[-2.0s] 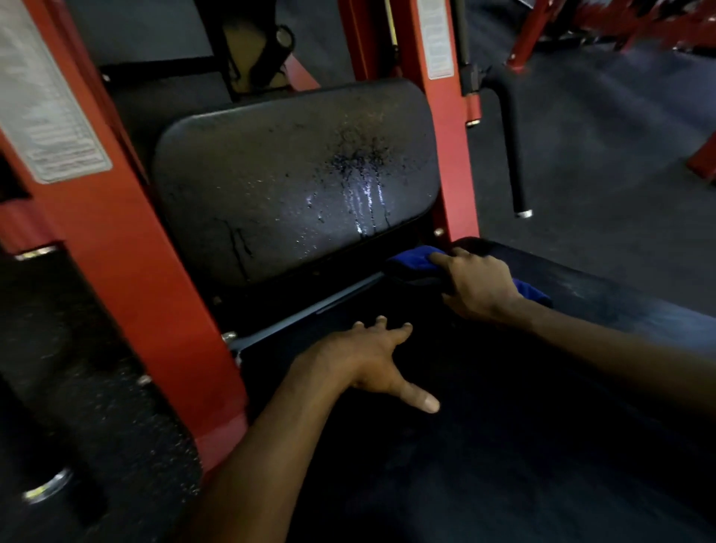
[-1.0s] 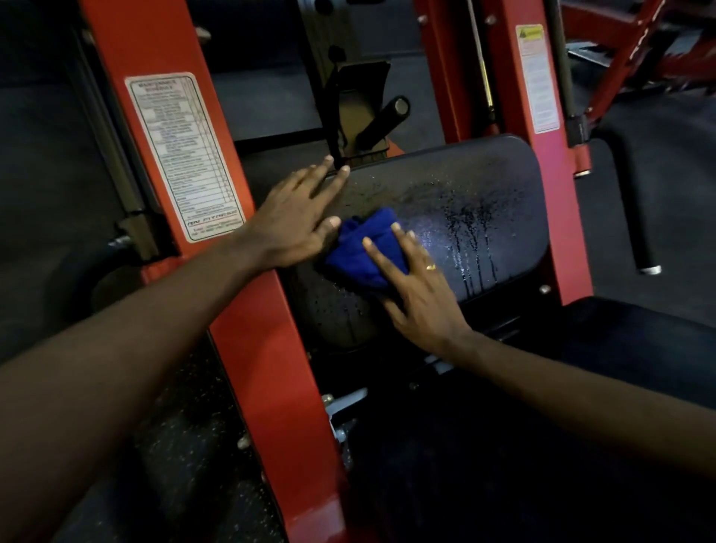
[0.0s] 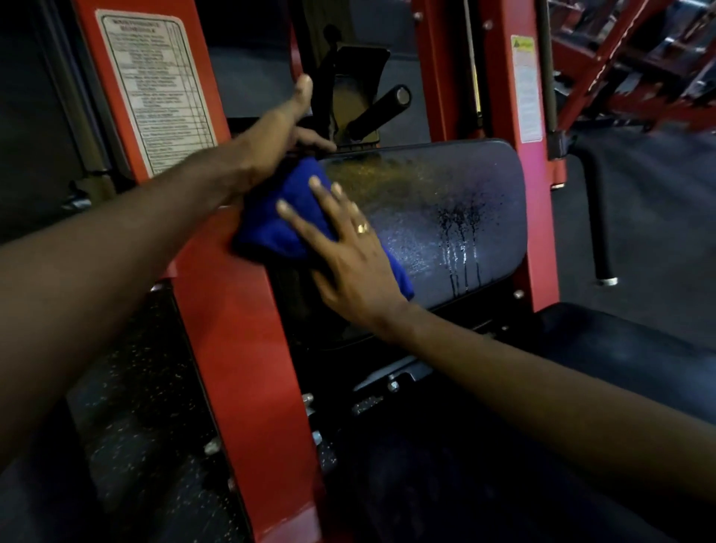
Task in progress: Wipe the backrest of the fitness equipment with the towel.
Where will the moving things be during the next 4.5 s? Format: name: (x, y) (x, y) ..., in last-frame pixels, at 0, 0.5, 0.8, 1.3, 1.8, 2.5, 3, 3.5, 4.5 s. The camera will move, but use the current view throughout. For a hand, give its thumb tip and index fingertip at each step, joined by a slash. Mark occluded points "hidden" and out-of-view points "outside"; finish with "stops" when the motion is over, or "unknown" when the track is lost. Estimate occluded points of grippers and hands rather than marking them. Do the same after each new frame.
blue towel: (293, 218) (425, 159) (438, 140) (347, 278) (342, 310) (446, 180) (430, 156) (385, 151) (455, 196)
left hand: (320, 85)/(342, 158) (344, 235)/(351, 181) (344, 240)/(355, 183) (328, 207)/(338, 159) (331, 213)/(346, 166) (333, 214)/(346, 168) (354, 247)/(362, 192) (355, 248)/(363, 200) (380, 242)/(388, 193)
right hand: (325, 275)/(296, 216) (397, 178)/(425, 144) (417, 170)/(440, 127) (366, 319)/(343, 275) (369, 328)/(330, 317) (433, 207)/(448, 165) (405, 175)/(421, 141) (374, 183)/(375, 146) (436, 227)/(445, 189)

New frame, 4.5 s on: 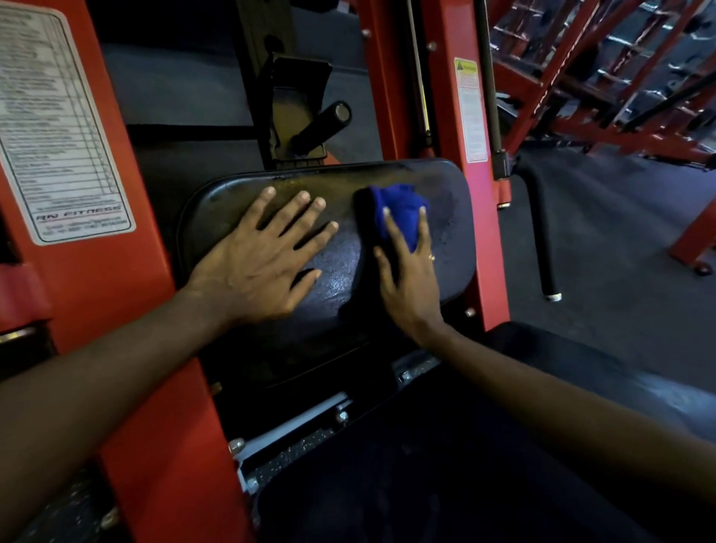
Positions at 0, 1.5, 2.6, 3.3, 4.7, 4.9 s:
blue towel: (397, 218) (435, 205) (464, 163) (453, 270) (356, 166) (274, 205)
left hand: (316, 268)/(325, 215) (376, 257)/(383, 216) (385, 263)/(387, 216) (388, 263)/(391, 213) (260, 239)/(265, 190) (223, 210)/(225, 184)
right hand: (379, 250)/(387, 211) (419, 223)/(431, 193) (451, 161)/(456, 147) (440, 268)/(458, 250) (328, 194)/(333, 151) (262, 255)/(252, 202)

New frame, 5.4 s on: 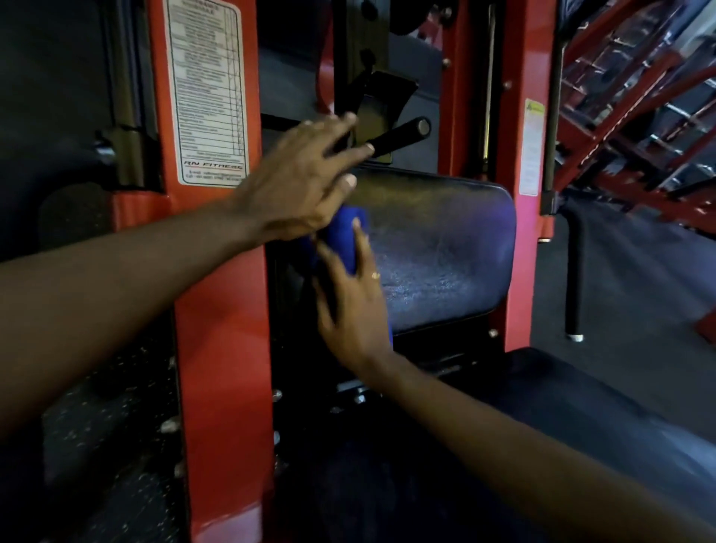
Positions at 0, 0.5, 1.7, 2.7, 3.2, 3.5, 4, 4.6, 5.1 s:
blue towel: (342, 238) (334, 308) (363, 279) (458, 202) (507, 217) (484, 267) (429, 171) (496, 190) (501, 255)
left hand: (351, 181)/(368, 141) (374, 228)/(398, 198) (371, 221)/(389, 196) (373, 226)/(388, 195) (377, 236)/(386, 199) stops
right hand: (325, 288)/(318, 237) (368, 338)/(337, 313) (362, 328)/(349, 283) (434, 234)/(445, 192) (481, 228)/(505, 210) (470, 273)/(488, 250) (424, 206)/(421, 168) (481, 199)/(491, 182) (484, 263)/(500, 255)

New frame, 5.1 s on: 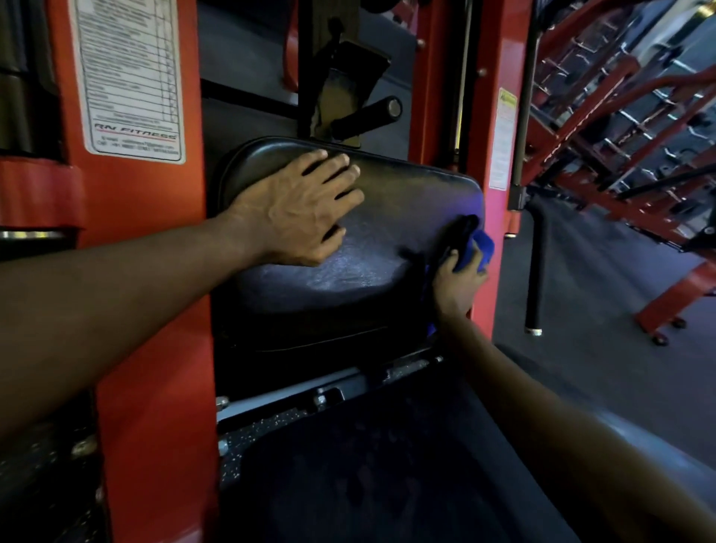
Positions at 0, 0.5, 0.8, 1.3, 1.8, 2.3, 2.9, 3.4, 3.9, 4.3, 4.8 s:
blue towel: (470, 251) (472, 269) (394, 267) (331, 194) (299, 239) (350, 279) (412, 243) (406, 269) (475, 251) (398, 239) (404, 222)
left hand: (342, 226)/(352, 183) (340, 226)/(350, 184) (332, 218)/(349, 181) (287, 190)/(286, 163) (319, 182)/(297, 171) (298, 235)/(312, 191) (331, 240)/(342, 195) (336, 242)/(343, 195) stops
right hand: (452, 258)/(468, 251) (458, 272)/(476, 268) (371, 286)/(388, 250) (301, 246)/(308, 190) (268, 270)/(272, 217) (382, 318)/(347, 288) (397, 274)/(405, 230) (384, 299)/(398, 259) (456, 249)/(476, 239) (377, 275)/(389, 229) (381, 257)/(393, 210)

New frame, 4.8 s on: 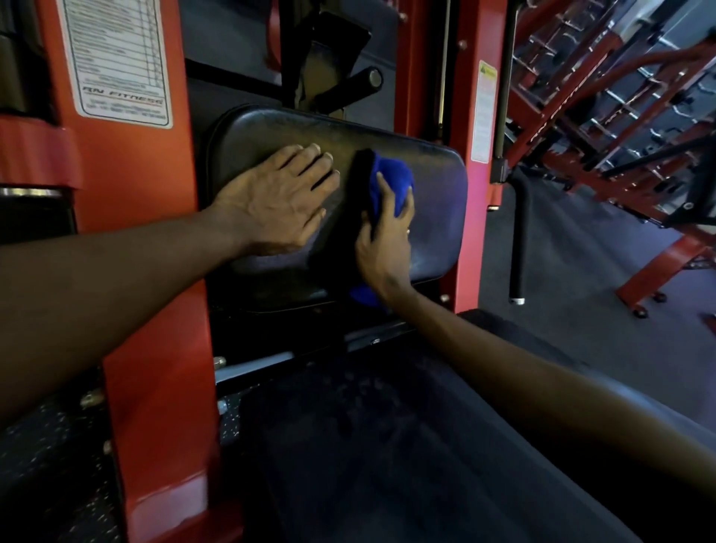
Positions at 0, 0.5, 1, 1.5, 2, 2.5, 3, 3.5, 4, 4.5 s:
blue towel: (386, 188) (376, 196) (402, 295) (433, 329) (435, 375) (409, 340) (435, 364) (489, 316) (451, 301) (575, 329)
left hand: (323, 206)/(327, 164) (325, 208)/(329, 165) (325, 215)/(326, 174) (369, 380)/(359, 343) (396, 450)/(349, 394) (409, 460)/(350, 398) (479, 481)/(410, 432) (433, 470)/(390, 417) (431, 467)/(375, 423) (496, 470)/(438, 414)
right hand: (365, 223)/(376, 177) (359, 236)/(370, 186) (418, 303)/(407, 307) (381, 366)/(410, 345) (453, 419)/(434, 374) (424, 404)/(396, 362) (489, 444)/(449, 390) (479, 364)/(468, 335) (448, 343)/(438, 322) (578, 366)/(560, 342)

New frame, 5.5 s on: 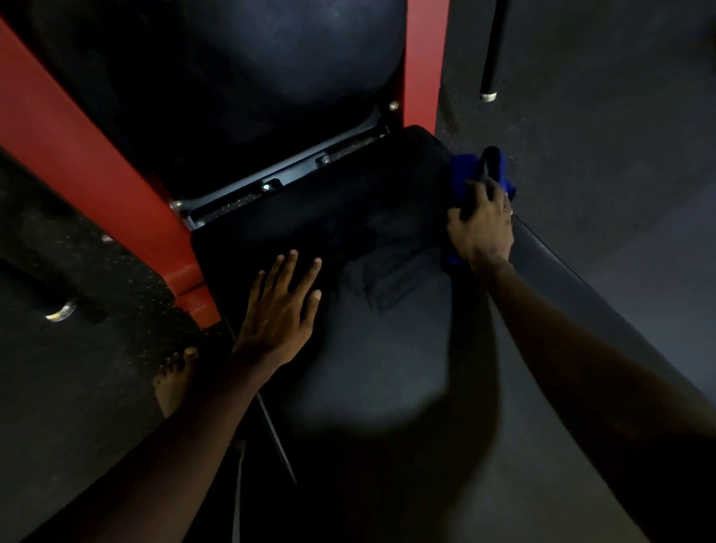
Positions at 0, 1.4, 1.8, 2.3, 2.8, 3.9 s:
blue towel: (480, 179) (483, 213) (383, 228) (333, 255) (416, 215) (335, 137)
left hand: (314, 292)/(312, 260) (293, 307)/(272, 270) (276, 284)/(272, 268) (320, 321)/(300, 284) (322, 313)/(301, 279) (259, 293)/(256, 268)
right hand: (457, 214)/(467, 188) (453, 251)/(470, 222) (383, 281)/(381, 245) (360, 308)/(350, 269) (390, 268)/(395, 237) (317, 175)/(322, 151)

